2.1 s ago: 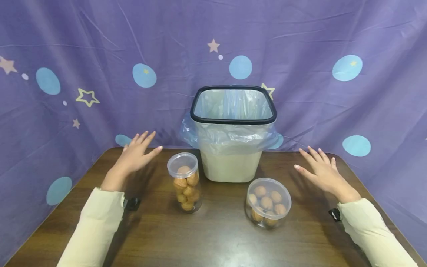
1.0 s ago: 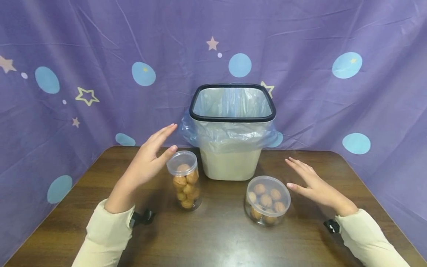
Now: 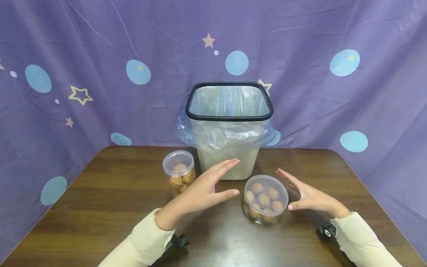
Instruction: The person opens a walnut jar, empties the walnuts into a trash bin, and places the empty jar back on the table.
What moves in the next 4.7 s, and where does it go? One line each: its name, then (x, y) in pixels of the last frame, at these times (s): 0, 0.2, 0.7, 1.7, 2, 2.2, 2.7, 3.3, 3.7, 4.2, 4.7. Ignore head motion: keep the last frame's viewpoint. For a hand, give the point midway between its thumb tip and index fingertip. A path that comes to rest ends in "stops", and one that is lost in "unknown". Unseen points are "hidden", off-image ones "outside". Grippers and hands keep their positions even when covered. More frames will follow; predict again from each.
wide clear plastic jar of walnuts: (265, 200) (265, 200) (265, 200) (265, 200) (265, 199) (265, 199) (265, 200) (262, 195) (260, 194) (258, 194) (254, 188)
left hand: (234, 176) (238, 178) (240, 182) (248, 192) (249, 193) (250, 193) (248, 192) (243, 186) (241, 186) (241, 186) (237, 180)
right hand: (278, 187) (277, 188) (276, 190) (272, 196) (272, 196) (271, 196) (270, 195) (268, 186) (266, 185) (265, 186) (262, 183)

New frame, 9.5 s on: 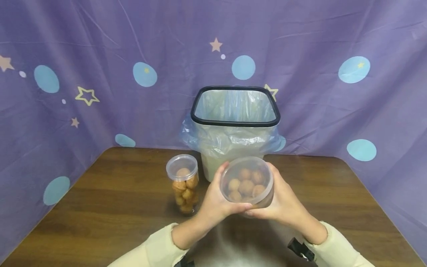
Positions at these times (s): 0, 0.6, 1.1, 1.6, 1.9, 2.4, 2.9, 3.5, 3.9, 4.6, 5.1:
wide clear plastic jar of walnuts: (247, 186) (250, 188) (251, 193) (248, 203) (248, 206) (248, 207) (248, 206) (248, 205) (249, 205) (252, 197) (252, 193)
left hand: (234, 182) (231, 184) (224, 183) (225, 186) (226, 187) (228, 191) unknown
right hand: (247, 187) (253, 189) (255, 192) (253, 199) (254, 200) (253, 201) (252, 201) (252, 199) (254, 199) (255, 194) (254, 191)

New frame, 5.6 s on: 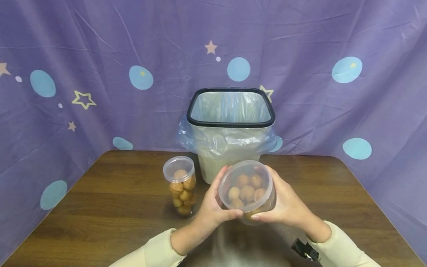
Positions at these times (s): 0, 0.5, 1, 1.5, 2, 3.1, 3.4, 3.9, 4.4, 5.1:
wide clear plastic jar of walnuts: (247, 191) (246, 191) (245, 190) (248, 193) (248, 202) (245, 214) (246, 210) (246, 209) (245, 206) (246, 204)
left hand: (228, 186) (229, 187) (227, 188) (223, 190) (220, 193) (224, 201) (224, 198) (225, 197) (225, 195) (225, 194)
right hand: (249, 190) (247, 190) (246, 189) (251, 192) (251, 200) (250, 208) (250, 206) (250, 205) (249, 202) (251, 200)

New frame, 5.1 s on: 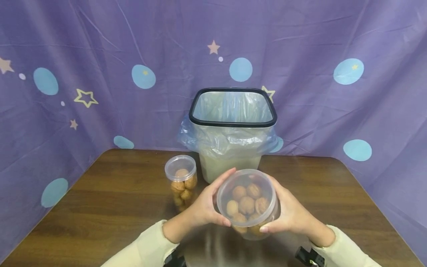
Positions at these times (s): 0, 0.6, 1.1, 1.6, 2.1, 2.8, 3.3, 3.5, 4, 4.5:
wide clear plastic jar of walnuts: (248, 203) (249, 198) (248, 192) (246, 190) (252, 190) (251, 204) (249, 209) (249, 210) (249, 208) (251, 200)
right hand: (252, 199) (251, 195) (249, 191) (246, 189) (254, 188) (256, 200) (255, 204) (255, 204) (254, 204) (254, 198)

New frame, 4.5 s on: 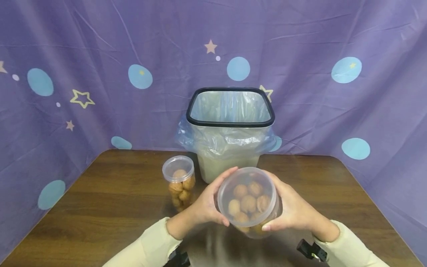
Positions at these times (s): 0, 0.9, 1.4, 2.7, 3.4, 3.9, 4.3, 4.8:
wide clear plastic jar of walnuts: (249, 201) (250, 192) (250, 191) (248, 214) (253, 227) (253, 226) (253, 220) (254, 212)
left hand: (227, 193) (231, 188) (231, 190) (224, 202) (228, 212) (230, 212) (233, 208) (233, 199)
right hand: (252, 198) (251, 191) (252, 191) (254, 209) (258, 218) (258, 215) (259, 210) (259, 205)

